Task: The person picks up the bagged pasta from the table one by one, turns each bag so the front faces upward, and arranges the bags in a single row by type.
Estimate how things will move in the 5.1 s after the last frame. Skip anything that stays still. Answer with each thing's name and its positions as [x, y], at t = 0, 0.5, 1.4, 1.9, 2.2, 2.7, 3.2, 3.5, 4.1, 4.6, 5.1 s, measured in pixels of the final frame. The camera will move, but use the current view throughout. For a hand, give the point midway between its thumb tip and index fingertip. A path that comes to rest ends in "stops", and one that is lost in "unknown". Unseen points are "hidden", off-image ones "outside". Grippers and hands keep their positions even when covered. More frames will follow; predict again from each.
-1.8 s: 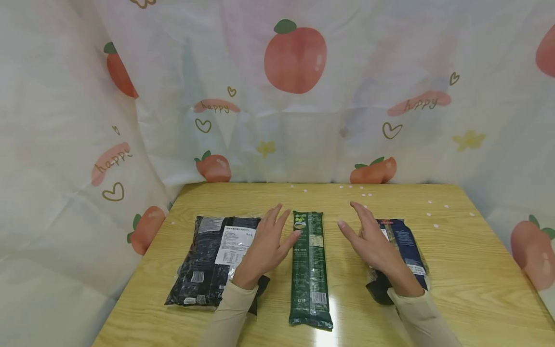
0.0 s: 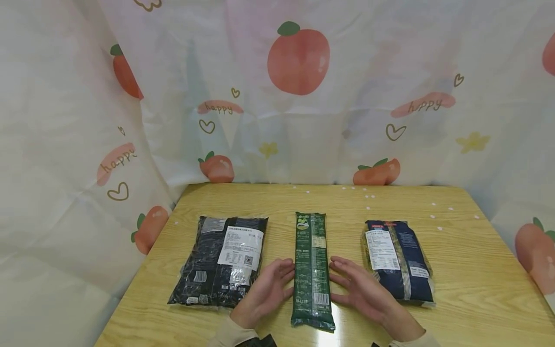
long green spaghetti packet: [312, 269] [313, 269] [313, 268] [313, 267] [314, 267] [315, 268] [316, 268] [318, 270] [323, 269] [325, 268] [328, 268]
left hand: [302, 260] [303, 262] [310, 268] [310, 267] [312, 268] [313, 270] [308, 268] [305, 266] [315, 270] [318, 271] [322, 272]

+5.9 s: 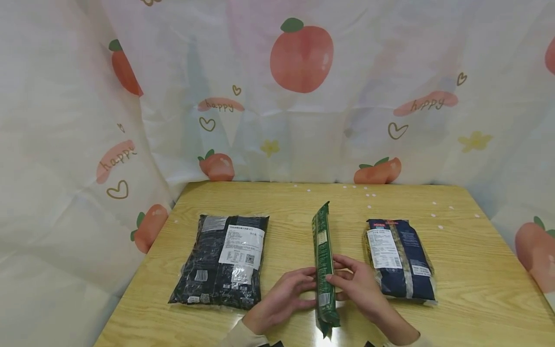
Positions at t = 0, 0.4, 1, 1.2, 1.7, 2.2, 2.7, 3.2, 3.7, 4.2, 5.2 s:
long green spaghetti packet: [324, 264] [320, 263] [316, 262] [316, 262] [311, 264] [311, 265] [311, 266] [309, 267] [309, 267] [307, 267] [312, 268]
right hand: [337, 265] [330, 264] [325, 265] [322, 265] [319, 266] [323, 258] [333, 252] [332, 255] [330, 260] [327, 262] [332, 262]

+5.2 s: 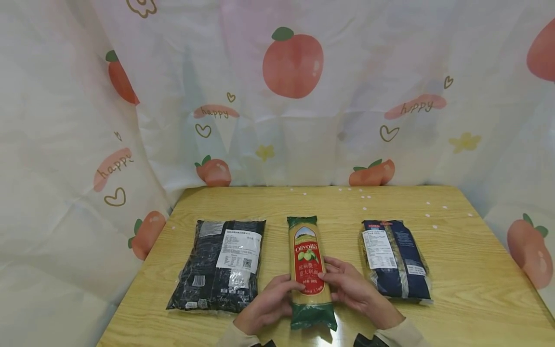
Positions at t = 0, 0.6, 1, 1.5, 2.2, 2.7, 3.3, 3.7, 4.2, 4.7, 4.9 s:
long green spaghetti packet: [309, 270] [308, 270] [307, 265] [309, 258] [309, 249] [309, 243] [308, 237] stops
left hand: [318, 280] [313, 279] [310, 271] [314, 264] [315, 256] [314, 251] [314, 246] [314, 242] stops
right hand: [329, 264] [330, 268] [330, 262] [331, 255] [331, 247] [331, 242] [330, 236] [329, 233] stops

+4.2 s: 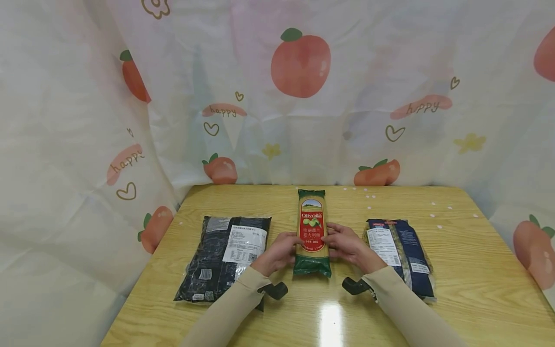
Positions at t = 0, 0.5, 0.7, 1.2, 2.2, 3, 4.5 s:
left hand: [316, 239] [316, 238] [315, 238] [310, 231] [322, 240] [342, 255] [370, 262]
right hand: [333, 230] [333, 229] [334, 228] [343, 220] [361, 225] [409, 236] [442, 254]

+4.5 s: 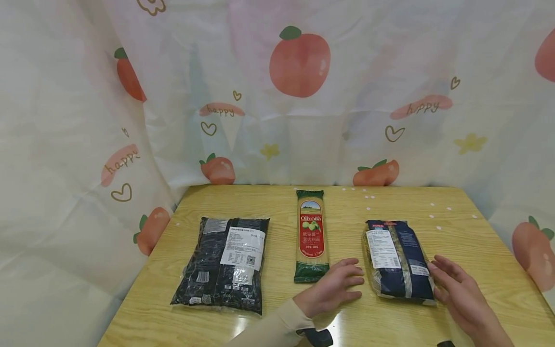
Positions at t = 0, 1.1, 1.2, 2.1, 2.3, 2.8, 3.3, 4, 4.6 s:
navy blue bag of fusilli pasta: [397, 261] [396, 264] [396, 265] [392, 272] stops
left hand: [369, 264] [376, 271] [374, 272] [380, 275] [382, 278] [381, 278] [381, 279] [368, 275] [362, 262]
right hand: [441, 255] [436, 258] [435, 258] [431, 265] [428, 264] [423, 265] [428, 269] stops

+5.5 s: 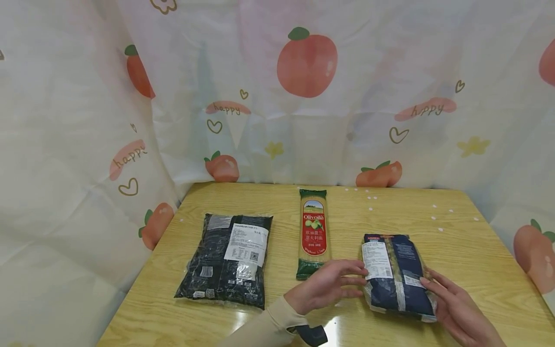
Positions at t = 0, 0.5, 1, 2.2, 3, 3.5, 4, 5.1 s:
navy blue bag of fusilli pasta: [397, 276] [402, 275] [406, 275] [409, 273] [403, 272] [400, 271] [394, 269] [384, 268]
left hand: [372, 266] [377, 269] [382, 272] [388, 275] [388, 280] [385, 279] [381, 279] [375, 279]
right hand: [434, 270] [440, 268] [441, 265] [442, 257] [434, 257] [427, 257] [423, 259] [411, 264]

